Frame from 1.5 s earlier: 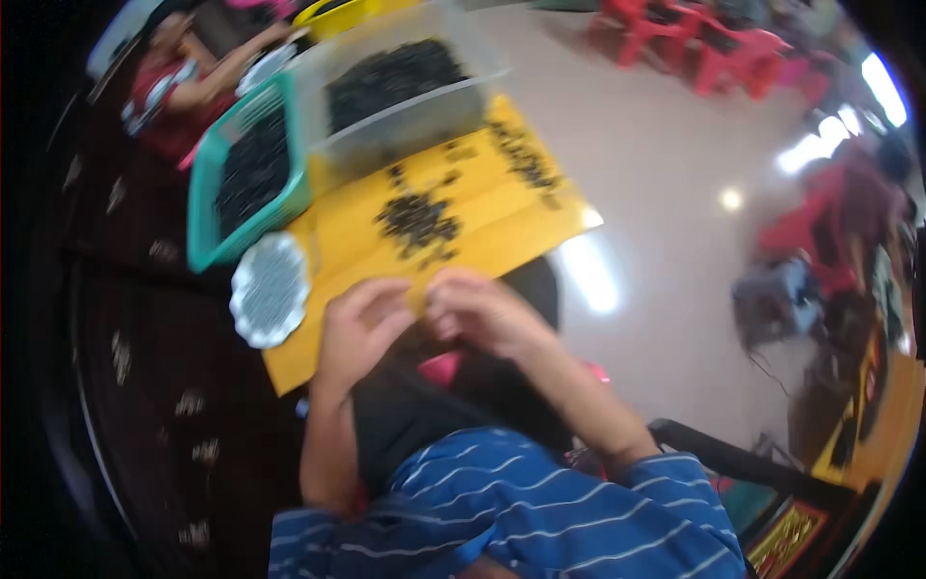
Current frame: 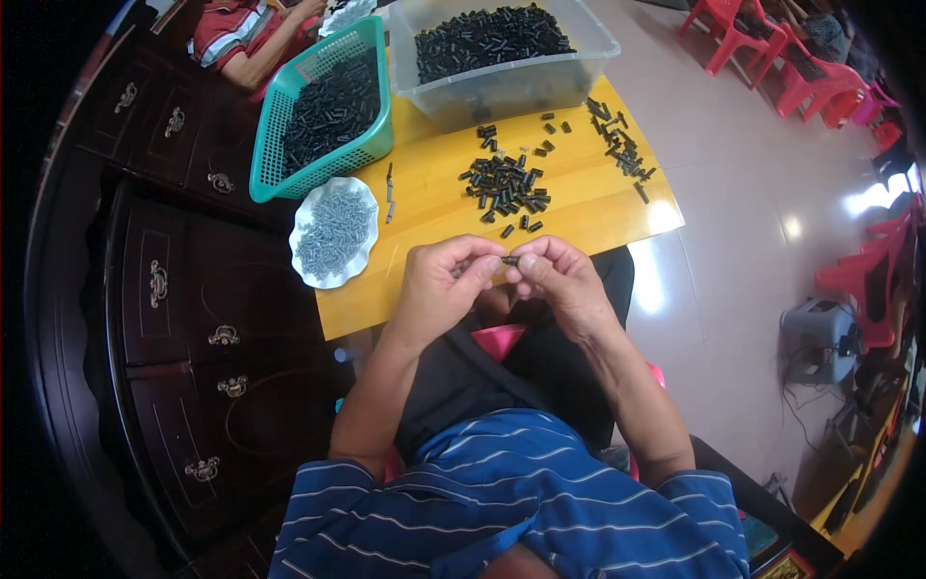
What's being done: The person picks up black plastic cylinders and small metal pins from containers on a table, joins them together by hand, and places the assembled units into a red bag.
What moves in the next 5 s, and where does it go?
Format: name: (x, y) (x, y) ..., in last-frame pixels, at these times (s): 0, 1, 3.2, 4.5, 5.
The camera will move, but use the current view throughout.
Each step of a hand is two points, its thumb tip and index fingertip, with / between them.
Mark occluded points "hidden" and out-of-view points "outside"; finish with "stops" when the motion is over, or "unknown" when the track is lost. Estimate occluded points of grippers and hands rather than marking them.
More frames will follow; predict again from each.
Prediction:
left hand: (493, 259)/(499, 250) (505, 271)/(514, 227) (480, 293)/(486, 281) (472, 255)/(473, 252) (480, 247)/(480, 242)
right hand: (526, 253)/(519, 253) (520, 257)/(506, 261) (490, 283)/(479, 292) (487, 281)/(482, 285) (506, 282)/(496, 282)

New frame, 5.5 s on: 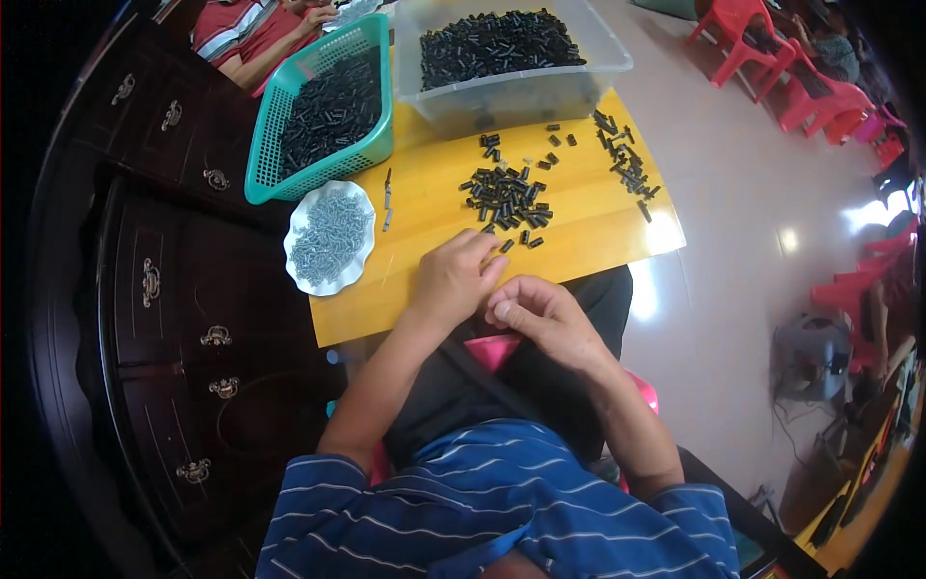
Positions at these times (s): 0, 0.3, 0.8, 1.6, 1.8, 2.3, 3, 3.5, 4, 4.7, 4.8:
black plastic cylinder: (506, 246) (507, 248) (516, 279) (534, 276) (534, 276) hidden hidden hidden hidden hidden hidden
left hand: (501, 256)/(494, 244) (505, 254)/(499, 243) (511, 278)/(510, 270) (524, 156)/(526, 152) (528, 154)/(524, 154) (485, 238)/(487, 236) (477, 279)/(485, 264) (479, 271)/(472, 273) (475, 266)/(469, 278) stops
right hand: (499, 303)/(490, 304) (503, 298)/(496, 300) (529, 268)/(526, 267) (539, 262)/(524, 270) (538, 261)/(526, 273) (516, 257)/(508, 271) (493, 279)/(489, 288) (492, 276)/(489, 284) (498, 283)/(504, 284) stops

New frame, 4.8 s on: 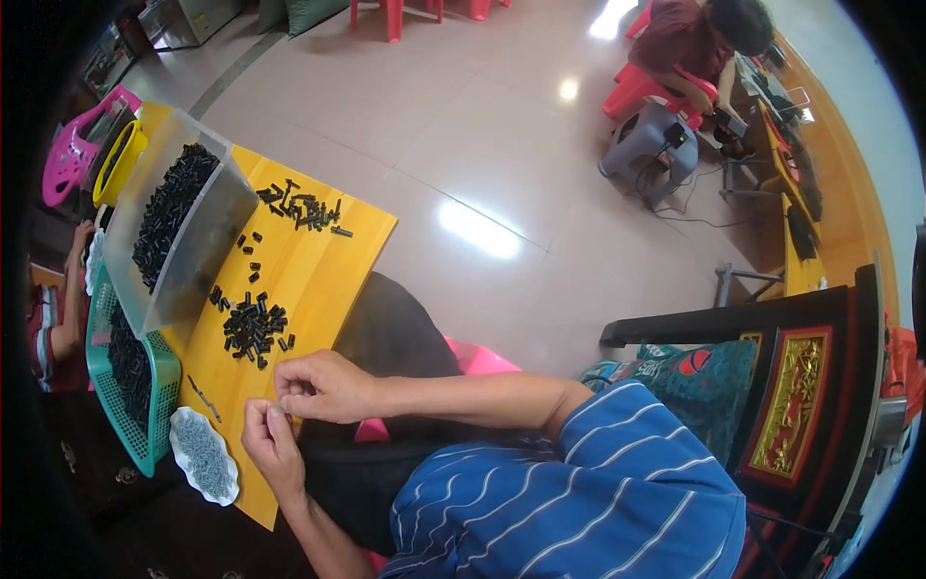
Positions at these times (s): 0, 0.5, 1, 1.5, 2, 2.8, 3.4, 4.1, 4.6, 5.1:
black plastic cylinder: hidden hidden hidden (293, 382) (291, 390) (292, 348) (296, 357) (293, 364) stops
left hand: (272, 402)/(278, 412) (277, 406)/(276, 399) (268, 412)/(268, 408) (274, 399)/(268, 394) (278, 400)/(272, 392) (269, 373)/(260, 363) (270, 358)/(266, 354) (243, 394)/(238, 386) (258, 384)/(256, 379) (261, 368)/(259, 364)
right hand: (286, 401)/(293, 396) (285, 402)/(294, 404) (276, 390)/(282, 393) (296, 377)/(290, 371) (294, 380)/(291, 378) (297, 338)/(290, 339) (298, 343)/(293, 346) (294, 351)/(291, 352) stops

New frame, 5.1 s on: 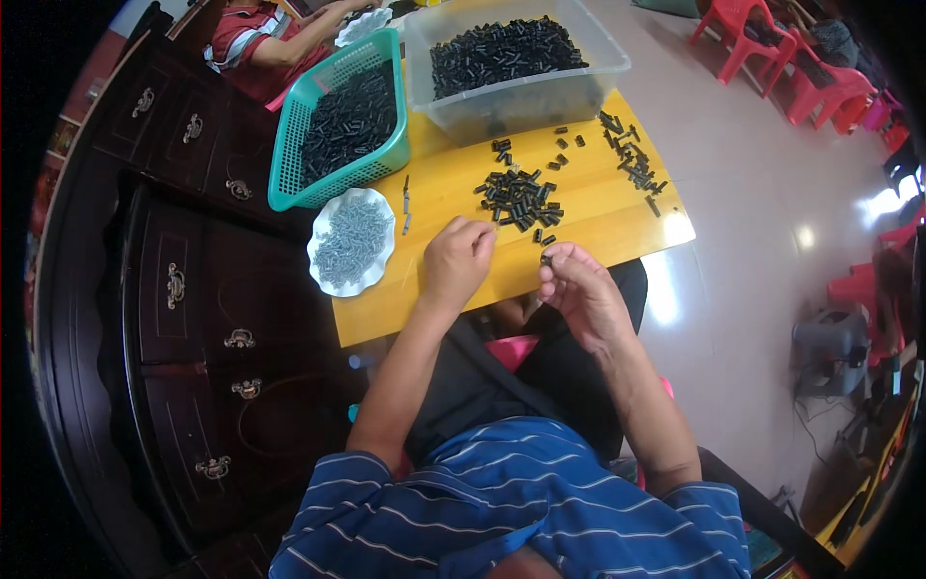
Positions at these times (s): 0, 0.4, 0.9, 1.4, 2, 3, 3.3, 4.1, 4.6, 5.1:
black plastic cylinder: (546, 261) (544, 262) (530, 268) (526, 276) (527, 270) (525, 272) (524, 272) hidden hidden hidden
left hand: (489, 232)/(490, 228) (486, 239)/(488, 233) (500, 269)/(504, 249) (509, 272)/(512, 263) (521, 284)/(524, 232) (533, 277)/(533, 252) (527, 274)/(533, 251) (387, 180)/(377, 146) (492, 233)/(493, 217) (496, 226)/(497, 217)
right hand: (558, 253)/(551, 251) (556, 254)/(550, 252) (543, 264)/(537, 260) (535, 273)/(533, 270) (536, 269)/(524, 268) (548, 261)/(530, 264) (542, 262)/(525, 268) (512, 301)/(505, 297) (515, 300)/(508, 298) (521, 298)/(514, 296)

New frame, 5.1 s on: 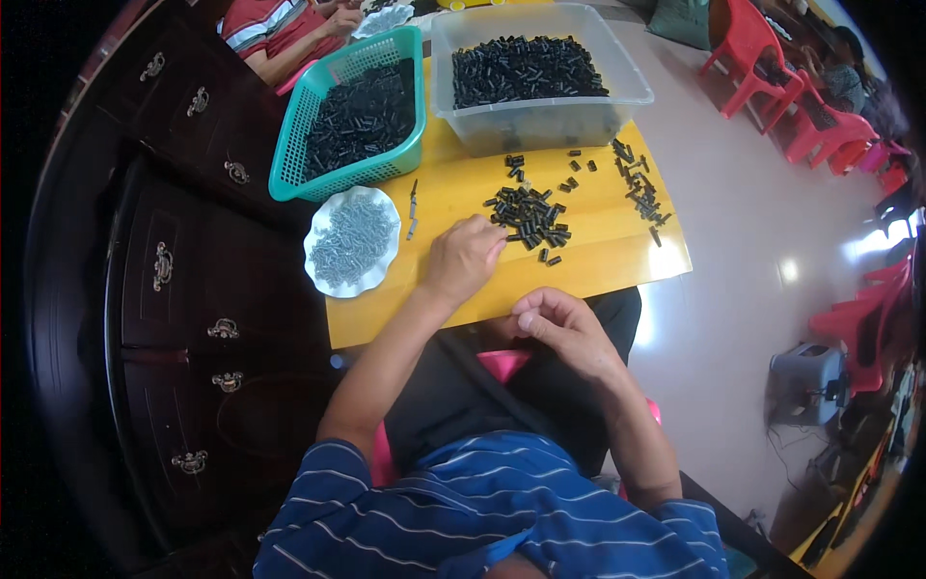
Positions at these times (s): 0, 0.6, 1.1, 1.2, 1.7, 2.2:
black plastic cylinder: (554, 261) (557, 261) (559, 260) (564, 261) (545, 278) (557, 279)
left hand: (501, 240)/(503, 231) (504, 241)/(498, 235) (503, 245)/(495, 242) (500, 246)/(494, 242) (534, 267)/(535, 265) (537, 264)/(547, 253)
right hand: (525, 315)/(517, 312) (566, 265)/(566, 253) (566, 260)/(567, 254) (567, 263)/(570, 259) (552, 277)/(548, 267) (565, 279)/(557, 269)

